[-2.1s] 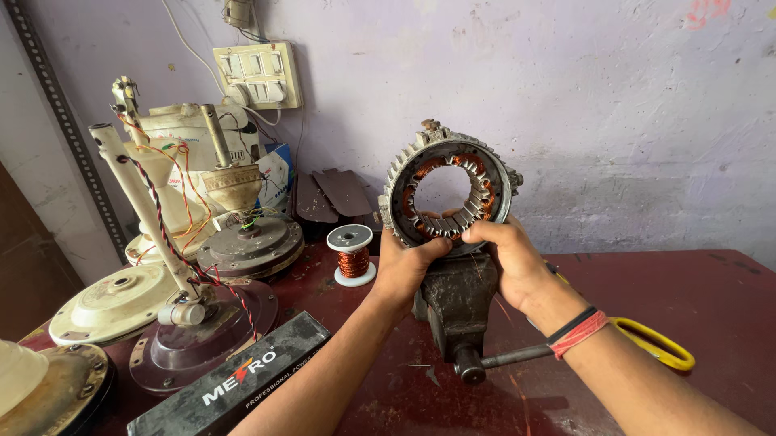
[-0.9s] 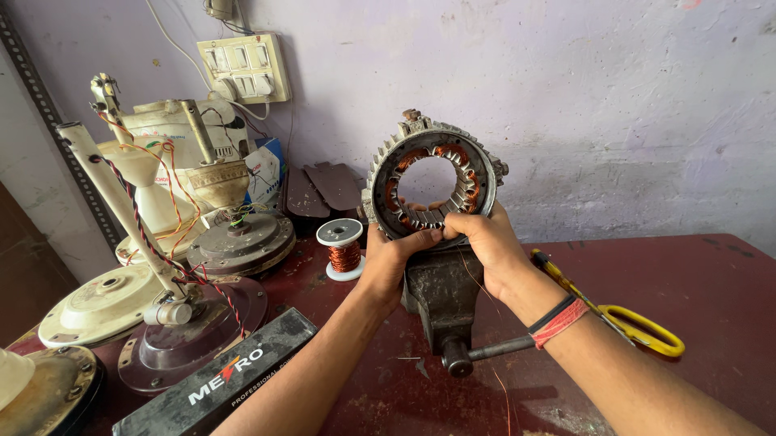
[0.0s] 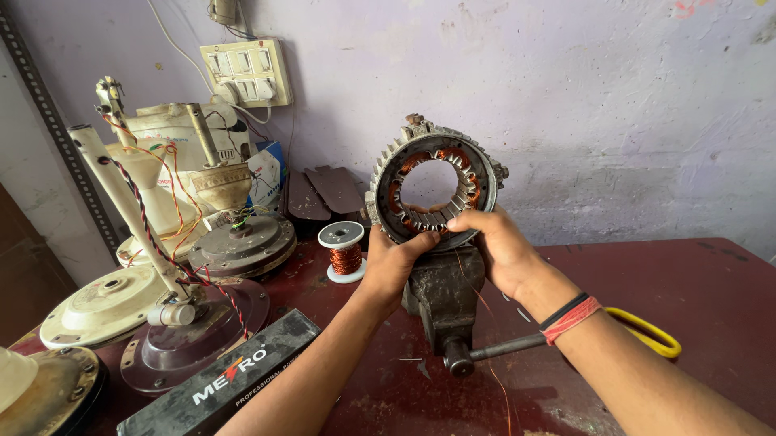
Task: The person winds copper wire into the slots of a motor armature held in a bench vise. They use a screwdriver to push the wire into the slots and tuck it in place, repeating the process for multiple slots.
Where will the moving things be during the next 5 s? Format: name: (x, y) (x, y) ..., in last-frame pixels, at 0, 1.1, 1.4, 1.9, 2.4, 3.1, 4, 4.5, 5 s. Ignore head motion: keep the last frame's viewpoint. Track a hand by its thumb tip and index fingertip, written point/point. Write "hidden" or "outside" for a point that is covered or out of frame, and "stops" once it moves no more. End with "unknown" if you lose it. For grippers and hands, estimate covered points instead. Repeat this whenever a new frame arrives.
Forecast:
loose strand of copper wire: (481, 299) hidden hidden (447, 284) (455, 273) hidden (466, 339) (460, 321) (491, 294)
right hand: (454, 224)/(451, 222) (466, 377)/(480, 374) outside (475, 271)/(443, 266) (458, 259)/(443, 248) (412, 333)/(415, 333) (437, 314)/(445, 309) (439, 283)/(427, 280) (447, 226)/(452, 235)

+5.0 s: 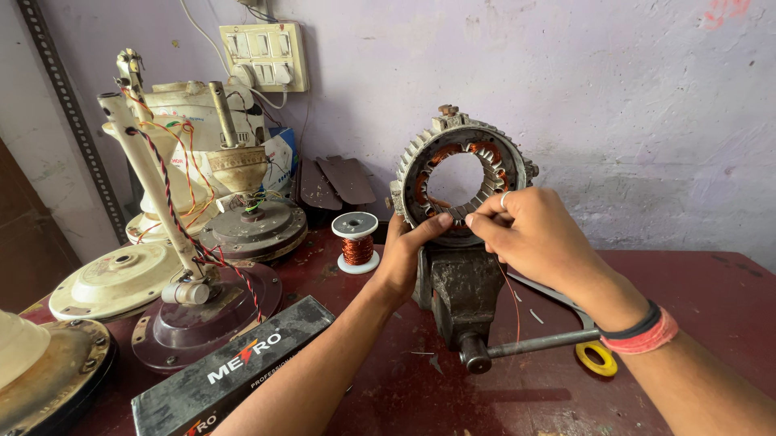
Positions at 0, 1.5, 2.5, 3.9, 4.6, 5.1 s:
loose strand of copper wire: (512, 291) (494, 290) (500, 280) (513, 300) (504, 302) (491, 302)
left hand: (444, 219)/(435, 204) (455, 224)/(430, 194) (457, 227)/(445, 204) (456, 229)/(451, 223) (458, 229)/(449, 208) (456, 229)/(449, 209)
right hand: (472, 221)/(475, 230) (471, 214)/(450, 197) (486, 228)/(472, 187) (487, 235)/(486, 235) (489, 234)/(484, 235) (487, 271)/(485, 256)

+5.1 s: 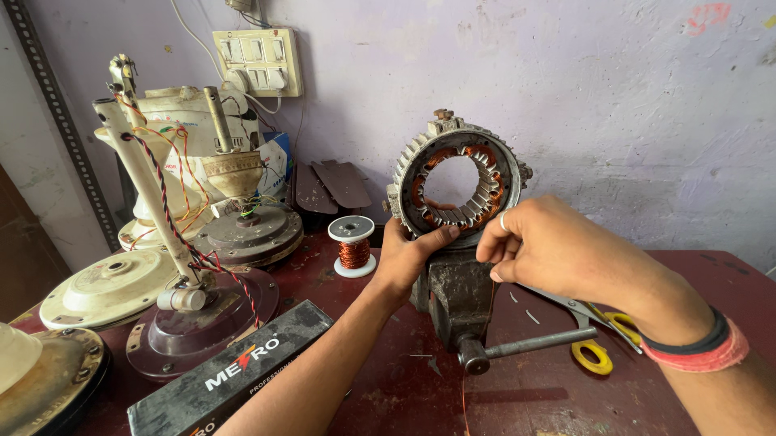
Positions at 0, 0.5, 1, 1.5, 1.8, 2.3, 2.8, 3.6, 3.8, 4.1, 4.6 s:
dark metal bench vise: (460, 297) (460, 297) (460, 297) (460, 297) (460, 297) (460, 297) (460, 297) (443, 285) (439, 288) (454, 288) (458, 289)
loose strand of copper wire: (490, 303) (464, 375) (430, 385) (451, 345) (463, 324) (480, 292) (477, 286) (441, 309) (426, 308) (419, 308) (426, 300)
left hand: (455, 231)/(447, 212) (455, 232)/(447, 212) (456, 233)/(448, 211) (454, 235)/(445, 215) (456, 234)/(445, 212) (456, 234)/(446, 215) (453, 234)/(445, 216) (431, 223)/(403, 197) (423, 223)/(393, 201) (418, 218)/(406, 210) (418, 236)/(418, 233)
right hand: (486, 272)/(483, 257) (484, 305)/(494, 301) (461, 354)/(480, 348) outside (536, 163)/(551, 151) (473, 223)/(466, 205) (466, 228)/(466, 209) (442, 234)/(464, 202) (441, 249)/(460, 223) (461, 243)/(458, 221) (532, 232)/(523, 206)

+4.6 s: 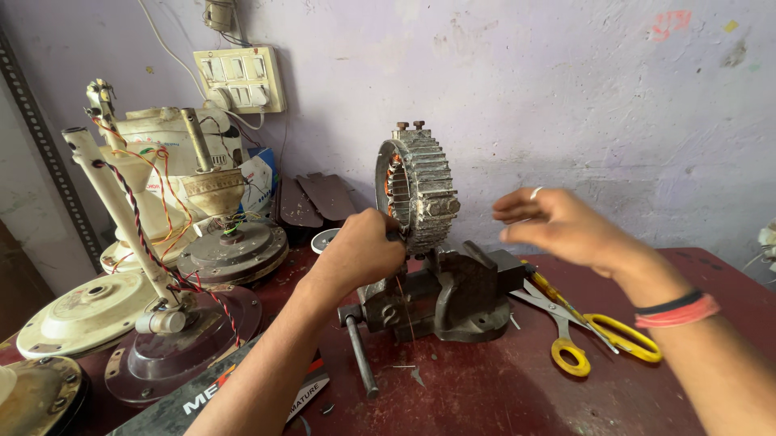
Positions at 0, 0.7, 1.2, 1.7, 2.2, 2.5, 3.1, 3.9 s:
dark metal bench vise: (436, 297) (453, 301) (451, 300) (441, 311) stops
yellow screwdriver with black tape: (563, 303) (563, 303) (563, 303) (563, 303) (555, 305) (561, 286) (625, 91) (491, 162)
loose strand of copper wire: (406, 309) hidden hidden (404, 365) stops
left hand: (394, 246)/(395, 243) (454, 246)/(402, 232) (439, 241)/(402, 229) (389, 238)/(378, 217) (389, 239)/(397, 228) (401, 235)/(400, 218) (418, 236)/(404, 204) (416, 231)/(402, 204)
right hand: (506, 237)/(498, 211) (495, 290)/(482, 263) (479, 258)/(488, 260) (528, 288)/(545, 306) (590, 331)/(586, 305) (603, 294)/(584, 279) (631, 123)/(620, 116) (448, 189)/(452, 184)

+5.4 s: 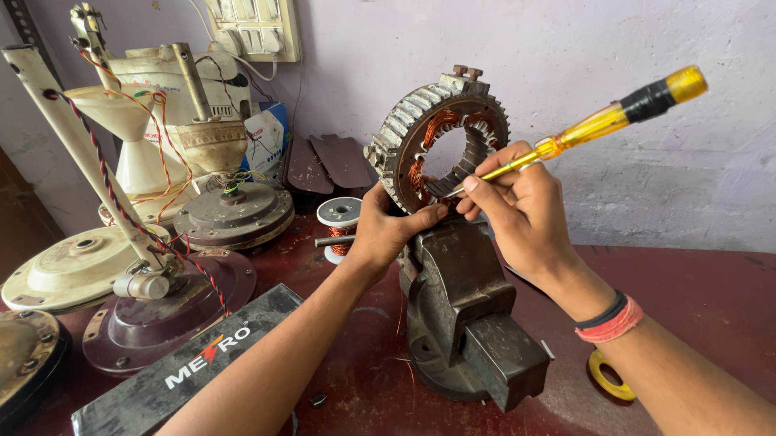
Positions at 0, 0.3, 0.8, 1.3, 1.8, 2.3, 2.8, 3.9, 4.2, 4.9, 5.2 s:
yellow screwdriver with black tape: (567, 139) (566, 135) (566, 134) (566, 137) (569, 143) (582, 149) (560, 123) (563, 153) (575, 157) (570, 196) (591, 120)
right hand: (473, 181)/(481, 177) (473, 180)/(482, 170) (486, 168)/(488, 168) (485, 170)/(489, 168) (483, 176)/(490, 170) (479, 178)/(490, 171) (481, 172)/(488, 167) (472, 189)/(480, 184) (479, 181)/(492, 176) (474, 205)/(488, 197) (499, 169)/(508, 161)

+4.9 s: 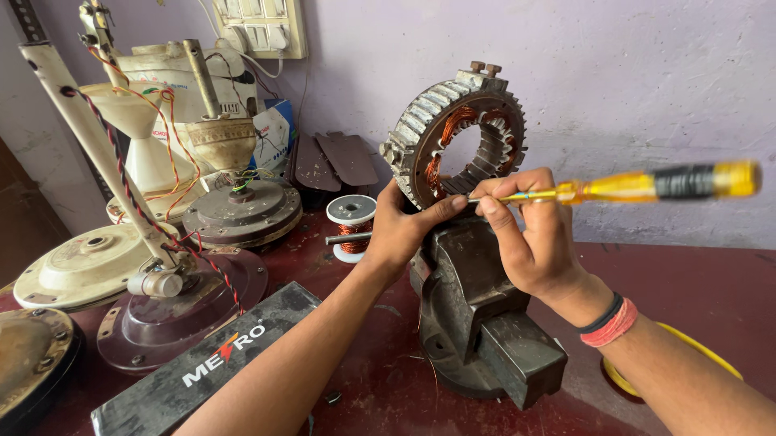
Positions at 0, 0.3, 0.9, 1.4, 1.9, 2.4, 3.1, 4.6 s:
yellow screwdriver with black tape: (588, 191) (609, 115) (565, 131) (578, 193) (597, 167) (480, 124) (627, 183) (539, 129)
right hand: (488, 202)/(502, 193) (513, 165)/(522, 157) (486, 183)/(493, 173) (485, 200)/(498, 195) (500, 190)/(508, 182) (471, 188)/(465, 184) (521, 195)/(530, 187) (487, 185)/(490, 184)

